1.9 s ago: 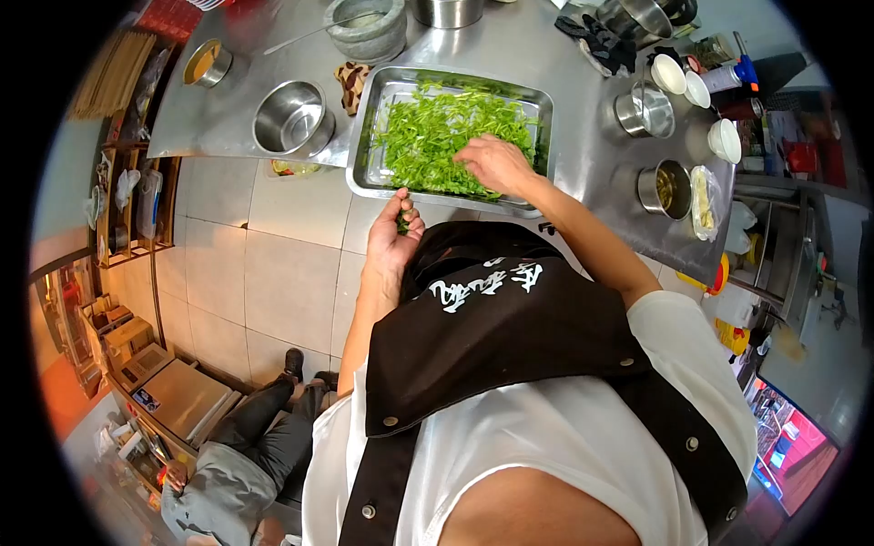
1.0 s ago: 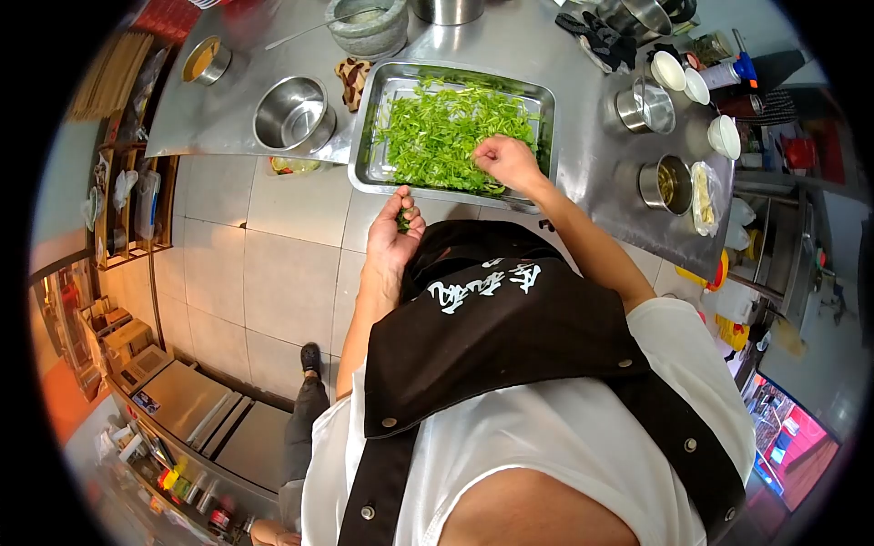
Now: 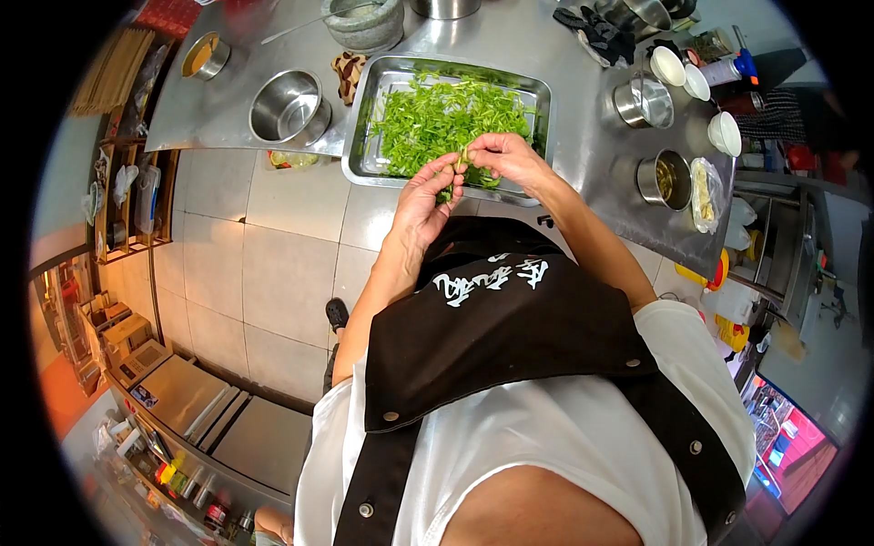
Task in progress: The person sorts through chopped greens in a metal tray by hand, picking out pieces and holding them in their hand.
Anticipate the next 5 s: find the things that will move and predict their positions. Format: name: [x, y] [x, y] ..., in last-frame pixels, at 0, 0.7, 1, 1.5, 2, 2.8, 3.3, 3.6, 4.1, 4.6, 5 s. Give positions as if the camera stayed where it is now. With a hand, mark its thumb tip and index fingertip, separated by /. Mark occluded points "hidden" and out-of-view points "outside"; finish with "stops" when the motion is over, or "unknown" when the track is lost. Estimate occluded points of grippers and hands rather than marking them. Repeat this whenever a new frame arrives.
small bunch of green leaf scraps: [444, 195] [414, 221] [406, 226] [408, 223] [407, 220] [407, 224] stops
left hand: [449, 167]/[454, 157] [415, 196]/[415, 186] [404, 201]/[405, 192] [407, 196]/[409, 188] [405, 195]/[407, 187] [405, 199]/[406, 191] [406, 200]/[407, 191] [406, 199]/[406, 189] [405, 203]/[405, 194] stops
right hand: [470, 155]/[468, 160] [474, 116]/[470, 112] [470, 134]/[457, 126] [471, 154]/[457, 153] [480, 162]/[464, 161] [465, 137]/[445, 140] [480, 152]/[460, 154] [483, 136]/[459, 135] [463, 160]/[440, 163] [464, 139]/[442, 129] [447, 152]/[446, 151]

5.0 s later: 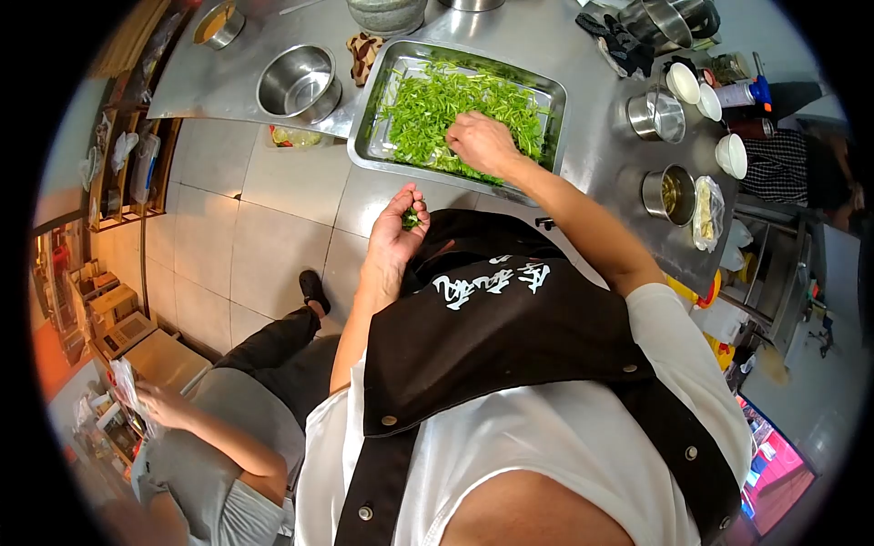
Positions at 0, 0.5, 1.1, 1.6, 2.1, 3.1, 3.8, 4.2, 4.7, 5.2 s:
small bunch of green leaf scraps: [410, 218] [406, 221] [427, 212] [412, 217] [412, 217] [400, 228] stops
left hand: [410, 193]/[411, 185] [406, 195]/[408, 187] [428, 182]/[433, 175] [415, 190]/[416, 179] [414, 192]/[415, 178] [399, 202]/[401, 190] [407, 202]/[409, 190] [397, 208]/[400, 197] [400, 203]/[402, 191] [401, 201]/[402, 189]
right hand: [457, 143]/[456, 142] [456, 135]/[452, 134] [444, 175]/[438, 169] [429, 136]/[416, 109] [438, 109]/[427, 91] [428, 103]/[427, 100] [449, 133]/[452, 129] [471, 120]/[466, 114] [447, 136]/[445, 136] [445, 106]/[435, 103]

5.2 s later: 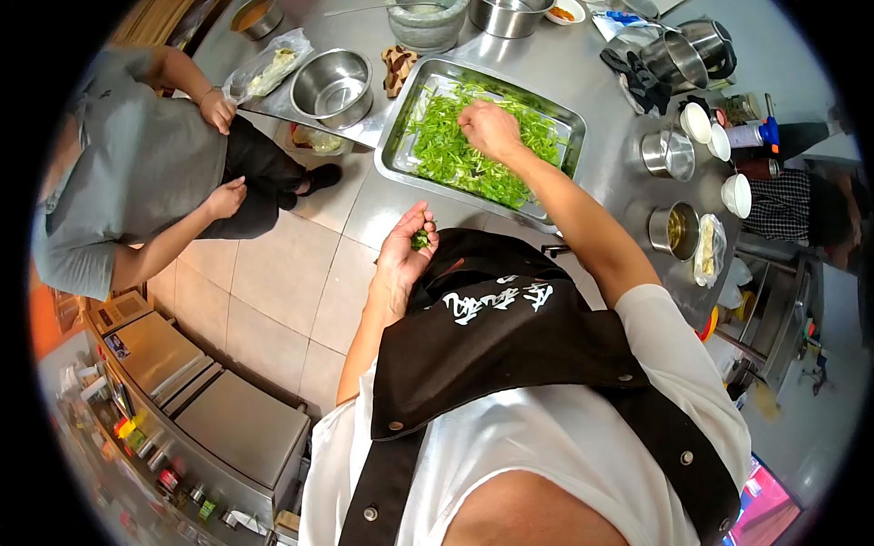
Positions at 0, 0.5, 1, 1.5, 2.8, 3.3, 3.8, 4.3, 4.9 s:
small bunch of green leaf scraps: [419, 240] [427, 234] [444, 210] [455, 203] [447, 223] [458, 204] [459, 206] [455, 201] [451, 196]
left hand: [422, 214]/[423, 203] [430, 209]/[434, 198] [452, 183]/[457, 172] [459, 169]/[462, 165] [453, 196]/[459, 188] [468, 175]/[473, 171] [467, 177]/[467, 176] [478, 183]/[480, 190] [459, 167]/[465, 164]
right hand: [472, 128]/[463, 123] [482, 132]/[481, 132] [481, 154]/[476, 152] [475, 180]/[466, 172] [482, 135]/[481, 134] [480, 157]/[475, 156] [477, 170]/[471, 163] [487, 177]/[489, 171] [488, 174]/[491, 170]

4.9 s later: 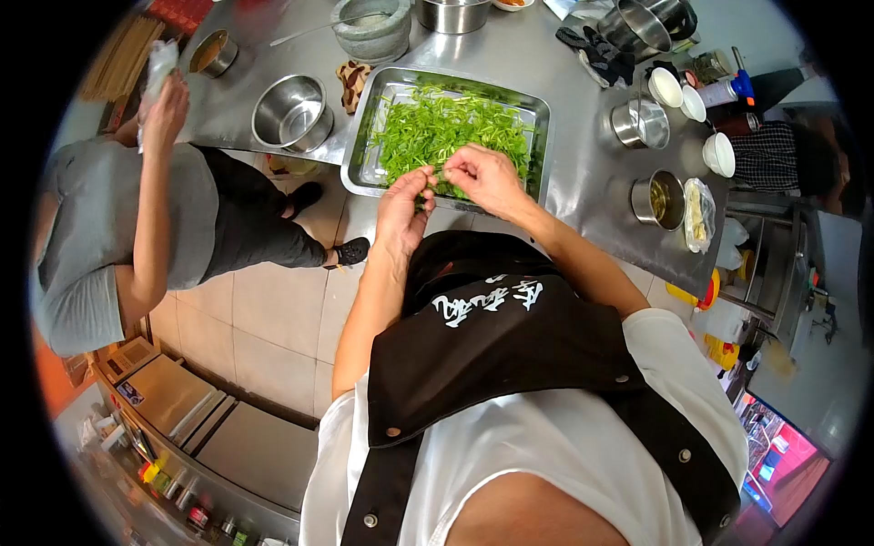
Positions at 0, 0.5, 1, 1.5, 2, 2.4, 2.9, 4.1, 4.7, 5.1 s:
small bunch of green leaf scraps: [419, 202] [403, 226] [400, 246] [398, 248] [396, 249] [396, 250] [397, 249] [379, 254] [369, 242] [369, 234]
left hand: [422, 172]/[428, 168] [403, 196]/[409, 187] [397, 218]/[404, 209] [397, 223]/[400, 209] [396, 224]/[399, 211] [394, 224]/[397, 210] [397, 227]/[398, 209] [376, 232]/[379, 216] [368, 219]/[374, 205] [371, 213]/[374, 198]
right hand: [451, 174]/[454, 170] [489, 138]/[480, 131] [475, 165]/[454, 155] [467, 158]/[443, 154] [452, 167]/[431, 167] [436, 152]/[414, 143] [455, 137]/[443, 122] [454, 147]/[455, 146] [456, 166]/[447, 164] [462, 178]/[444, 180]

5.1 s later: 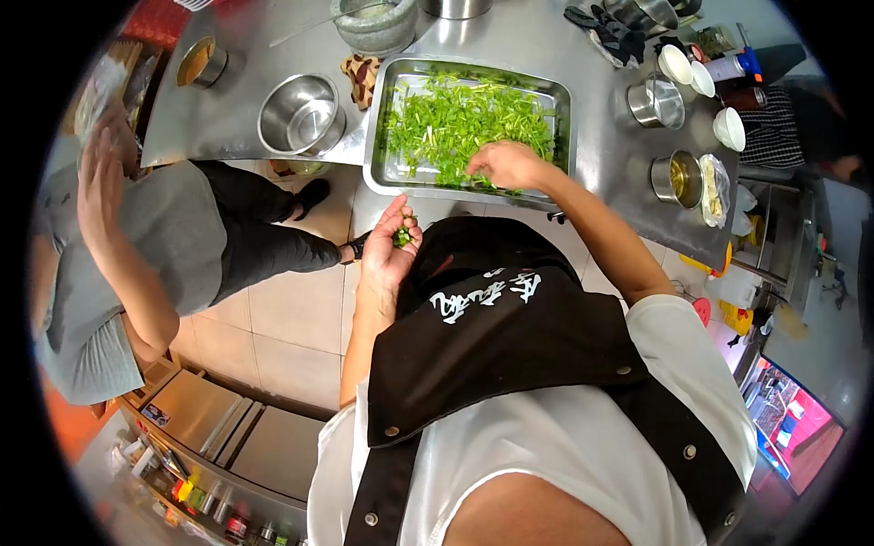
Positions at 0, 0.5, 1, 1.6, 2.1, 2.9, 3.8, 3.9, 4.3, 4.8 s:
small bunch of green leaf scraps: [402, 236] [426, 228] [441, 238] [440, 226] [431, 221] [432, 222] [431, 221] [431, 221] [431, 220] [449, 209]
left hand: [402, 214]/[402, 197] [425, 204]/[426, 189] [439, 216]/[437, 200] [439, 202]/[439, 187] [428, 197]/[425, 182] stops
right hand: [492, 170]/[472, 173] [482, 166]/[473, 163] [484, 170]/[468, 171] [511, 149]/[498, 143] [500, 137]/[489, 124] [506, 155]/[492, 142] [516, 132]/[508, 129] [507, 126]/[499, 124] [504, 122]/[499, 121] [510, 131]/[501, 127]

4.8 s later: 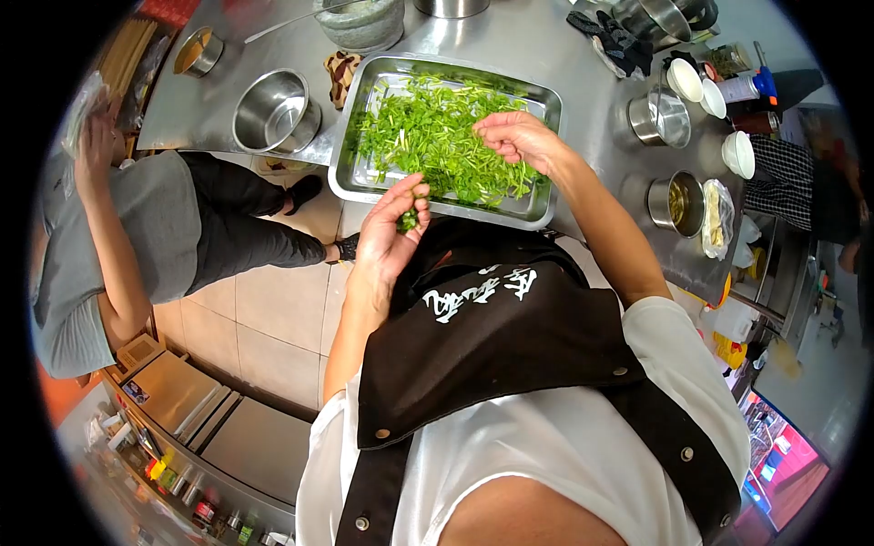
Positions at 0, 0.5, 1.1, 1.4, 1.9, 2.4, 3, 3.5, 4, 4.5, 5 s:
small bunch of green leaf scraps: [407, 220] [437, 211] [416, 217] [416, 218] [420, 214] [429, 217] [434, 217] [438, 217] [415, 226] [405, 231] [407, 229]
left hand: [410, 196]/[416, 175] [443, 181]/[446, 173] [411, 189]/[420, 178] [412, 187]/[423, 180] [413, 184]/[423, 181] [431, 190]/[438, 176] [461, 188]/[458, 187] [446, 190]/[446, 190] [413, 203]/[419, 191] stops
right hand: [483, 137]/[475, 133] [471, 173]/[465, 167] [499, 116]/[492, 116] [497, 115]/[494, 116] [499, 118]/[493, 113] [495, 136]/[484, 120] [472, 187]/[454, 164] [484, 161]/[475, 143] [492, 152]/[470, 148] [489, 169]/[474, 171] [475, 157]/[464, 157]

